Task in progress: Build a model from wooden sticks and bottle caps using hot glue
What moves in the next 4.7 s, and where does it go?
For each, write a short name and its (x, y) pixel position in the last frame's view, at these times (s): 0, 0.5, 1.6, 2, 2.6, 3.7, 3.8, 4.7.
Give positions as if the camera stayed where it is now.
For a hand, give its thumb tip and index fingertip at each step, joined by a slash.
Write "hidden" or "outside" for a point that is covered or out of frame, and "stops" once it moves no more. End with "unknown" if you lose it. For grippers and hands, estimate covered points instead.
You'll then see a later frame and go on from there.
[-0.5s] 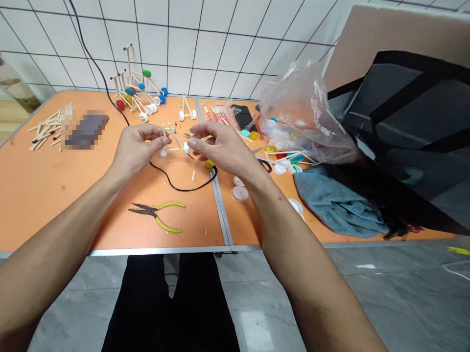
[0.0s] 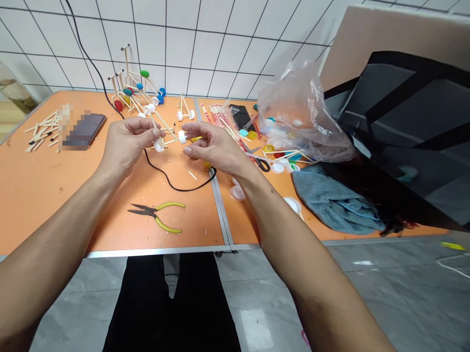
wooden stick frame with two white bottle-cap wheels: (167, 136) (168, 138) (169, 143) (169, 144) (168, 144) (171, 153) stops
left hand: (171, 127)/(158, 130) (174, 127)/(160, 132) (175, 125)/(164, 126) (172, 123)/(163, 127) (172, 123)/(162, 130) (175, 141)/(171, 145) (175, 141)/(172, 146) (177, 142)/(176, 147)
right hand: (176, 150)/(177, 129) (173, 147)/(174, 130) (176, 152)/(176, 140) (175, 152)/(176, 141) (175, 152)/(176, 141) (184, 143)/(176, 136) (184, 139)/(174, 133) (178, 140)/(166, 142)

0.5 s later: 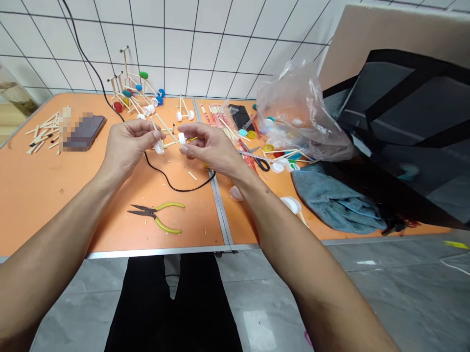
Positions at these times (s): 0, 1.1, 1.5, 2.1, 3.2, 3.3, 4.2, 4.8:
wooden stick frame with two white bottle-cap wheels: (167, 139) (168, 144) (168, 144) (167, 145) (170, 154) stops
left hand: (173, 128)/(159, 133) (173, 126)/(163, 127) (171, 124)/(162, 128) (170, 124)/(161, 131) (174, 141)/(170, 146) (175, 142)/(171, 147) stops
right hand: (172, 148)/(173, 130) (175, 153)/(175, 141) (175, 153)/(175, 141) (174, 153)/(175, 142) (184, 144)/(175, 137) (183, 139)/(173, 134) (177, 141)/(165, 143) (179, 138)/(167, 140)

